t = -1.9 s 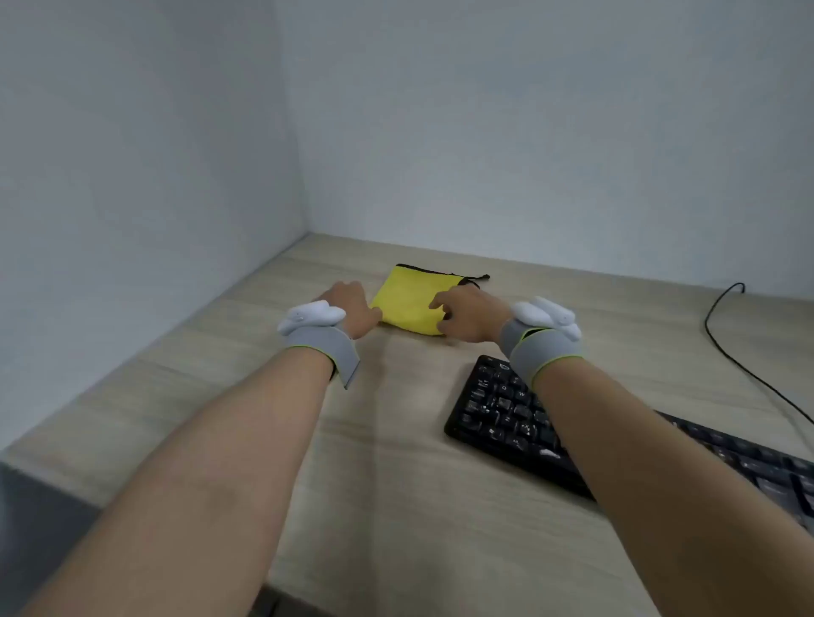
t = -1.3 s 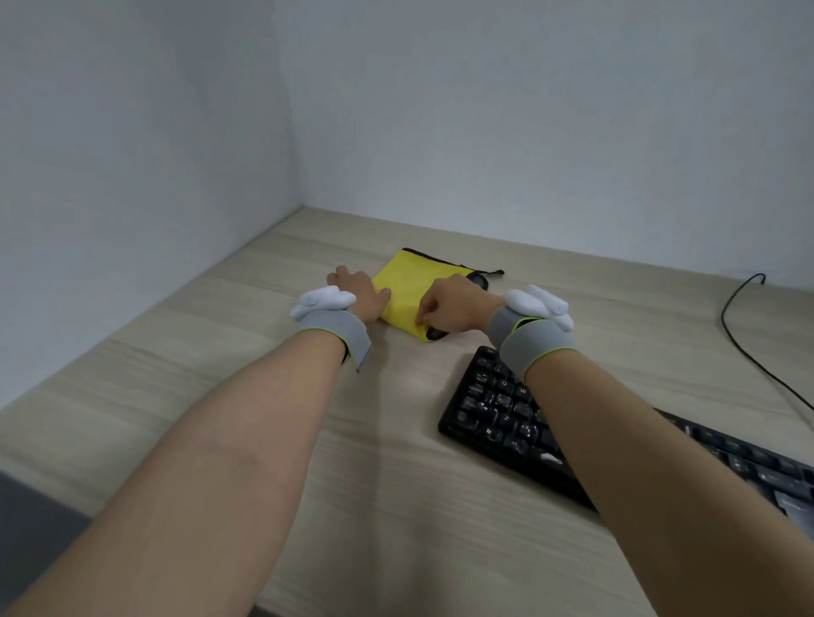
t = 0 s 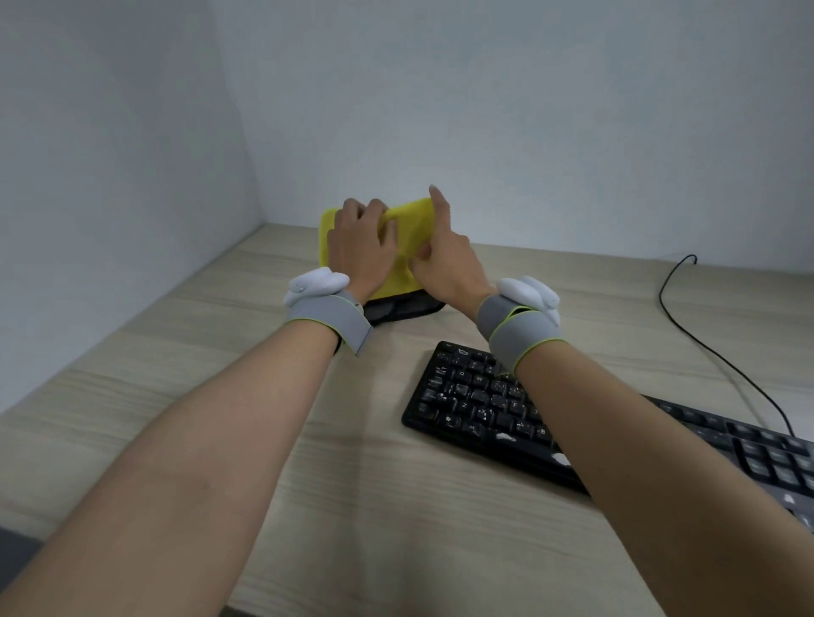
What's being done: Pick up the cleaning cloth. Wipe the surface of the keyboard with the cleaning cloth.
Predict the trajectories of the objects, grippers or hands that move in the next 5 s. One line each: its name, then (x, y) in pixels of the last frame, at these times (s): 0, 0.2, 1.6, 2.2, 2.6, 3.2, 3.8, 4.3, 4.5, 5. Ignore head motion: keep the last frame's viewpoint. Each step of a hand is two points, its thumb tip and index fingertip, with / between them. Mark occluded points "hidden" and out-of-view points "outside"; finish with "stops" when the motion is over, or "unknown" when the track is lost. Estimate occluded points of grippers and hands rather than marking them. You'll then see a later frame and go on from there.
yellow cleaning cloth with dark backing: (388, 254) (412, 240) (711, 224) outside outside outside outside outside outside outside
left hand: (388, 219)/(383, 212) (415, 209)/(410, 199) (660, 193)/(687, 178) outside outside outside outside outside stops
right hand: (419, 257)/(434, 185) (440, 236)/(444, 161) (685, 260)/(718, 200) outside outside outside outside outside outside outside

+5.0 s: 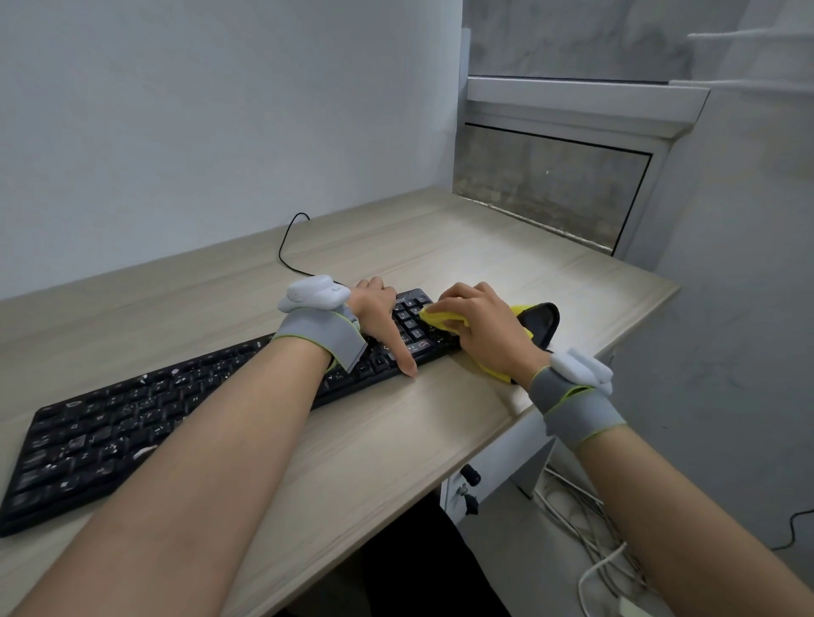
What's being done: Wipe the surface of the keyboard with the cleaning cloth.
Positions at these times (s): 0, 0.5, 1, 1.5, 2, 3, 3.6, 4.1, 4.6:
yellow cleaning cloth with dark backing: (493, 331) (495, 326) (497, 325) (505, 323) (503, 328) (500, 328) (489, 313) (479, 308) (483, 310)
right hand: (456, 316)/(426, 305) (473, 334)/(431, 316) (480, 333)/(437, 315) (487, 326)/(445, 310) (479, 340)/(440, 324) (483, 339)/(440, 321) (465, 313)/(431, 300) (453, 307)/(421, 299) (460, 315)/(425, 303)

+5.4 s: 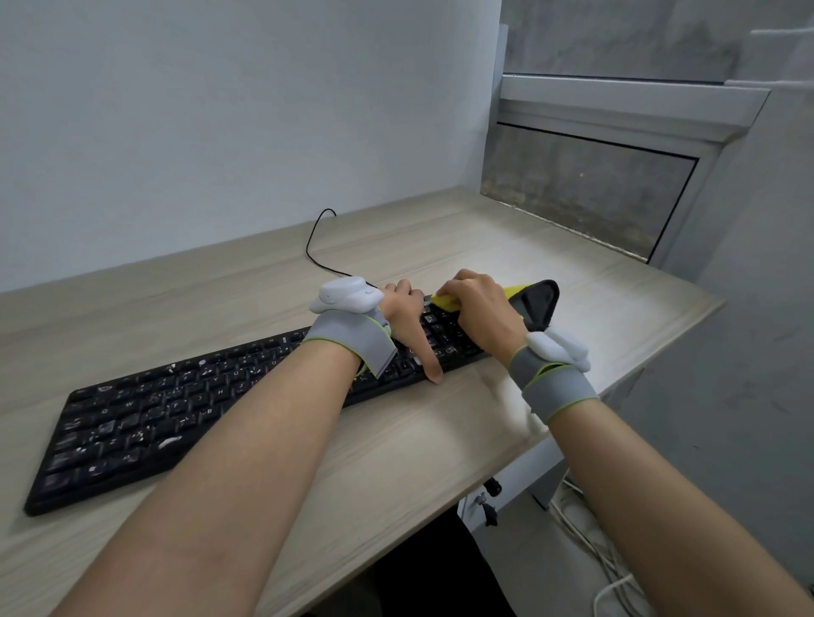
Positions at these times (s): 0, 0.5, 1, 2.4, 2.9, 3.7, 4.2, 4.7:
yellow cleaning cloth with dark backing: (502, 304) (503, 304) (513, 314) (473, 288) (480, 287) (485, 302) (494, 312) (509, 321)
left hand: (443, 374)/(420, 298) (443, 374)/(420, 299) (433, 376)/(410, 289) (398, 389)/(375, 316) stops
right hand: (473, 301)/(442, 288) (471, 302)/(440, 290) (485, 315)/(450, 298) (458, 284)/(428, 293) (457, 285)/(429, 291) (460, 304)/(425, 300) (486, 315)/(444, 317) (501, 321)/(456, 324)

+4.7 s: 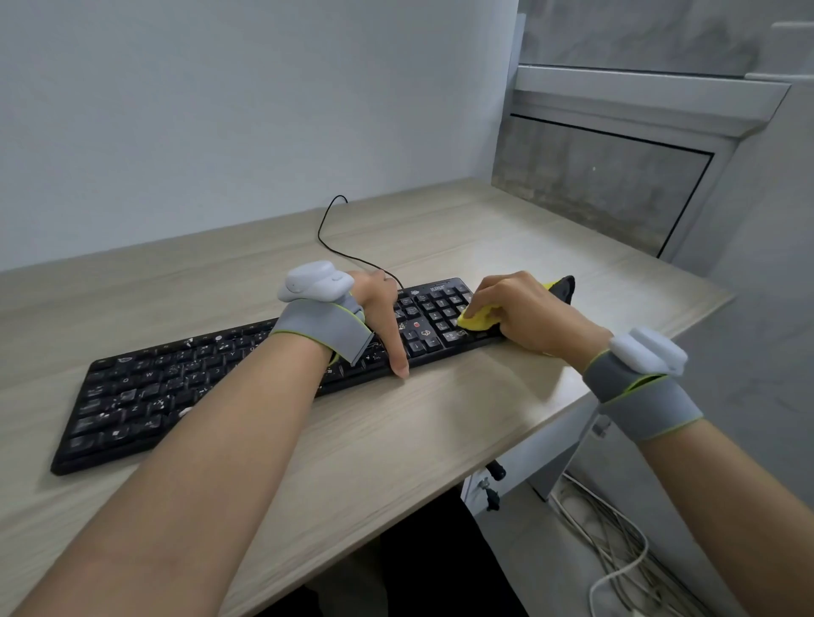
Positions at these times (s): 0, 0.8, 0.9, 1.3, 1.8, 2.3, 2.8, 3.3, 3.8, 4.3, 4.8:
yellow cleaning cloth with dark backing: (520, 307) (532, 318) (536, 315) (529, 317) (515, 310) (508, 307) (508, 306) (509, 299) (494, 286) (484, 280) (486, 290)
right hand: (512, 307)/(467, 309) (519, 323)/(473, 320) (517, 319)/(470, 312) (507, 326)/(459, 314) (495, 325)/(447, 311) (492, 329)/(444, 317) (491, 321)/(446, 312) (490, 309)/(449, 297) (468, 293)/(433, 282) (460, 288)/(424, 279) (465, 304)/(423, 295)

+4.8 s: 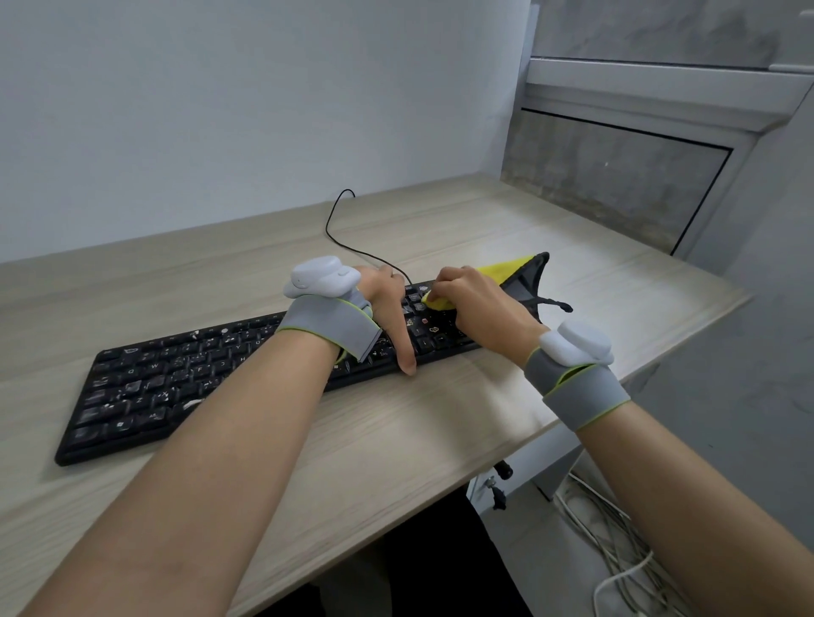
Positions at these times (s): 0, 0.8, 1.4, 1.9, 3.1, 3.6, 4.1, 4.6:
yellow cleaning cloth with dark backing: (496, 285) (514, 301) (528, 308) (516, 309) (486, 314) (479, 306) (476, 314) (477, 319)
left hand: (417, 369)/(393, 304) (415, 368)/(392, 303) (414, 368)/(390, 300) (413, 369)/(385, 283) (365, 390)/(344, 315) (363, 388)/(345, 312) stops
right hand: (475, 299)/(431, 290) (507, 324)/(460, 324) (521, 338)/(480, 336) (505, 334)/(460, 331) (459, 343)/(412, 330) (459, 327)/(409, 320) (452, 342)/(403, 331) (454, 347)/(406, 339)

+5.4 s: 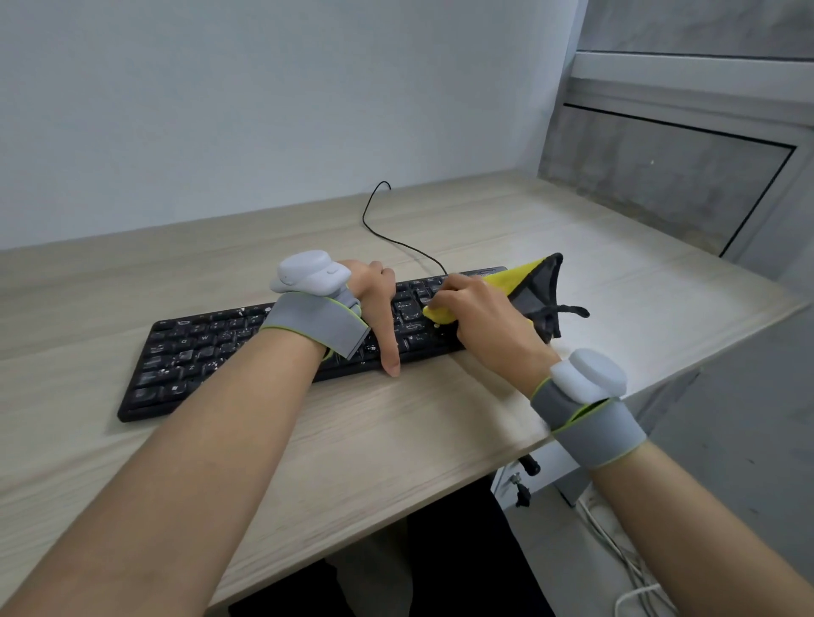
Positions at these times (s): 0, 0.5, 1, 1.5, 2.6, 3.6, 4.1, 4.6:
yellow cleaning cloth with dark backing: (509, 294) (519, 300) (543, 291) (532, 287) (521, 277) (508, 273) (503, 273) (494, 269)
right hand: (477, 321)/(436, 303) (481, 313)/(445, 301) (514, 287)/(485, 276) (508, 291)/(471, 276) (495, 288)/(459, 271) (487, 290)/(445, 279) (484, 289)/(441, 278) (473, 288)/(431, 276)

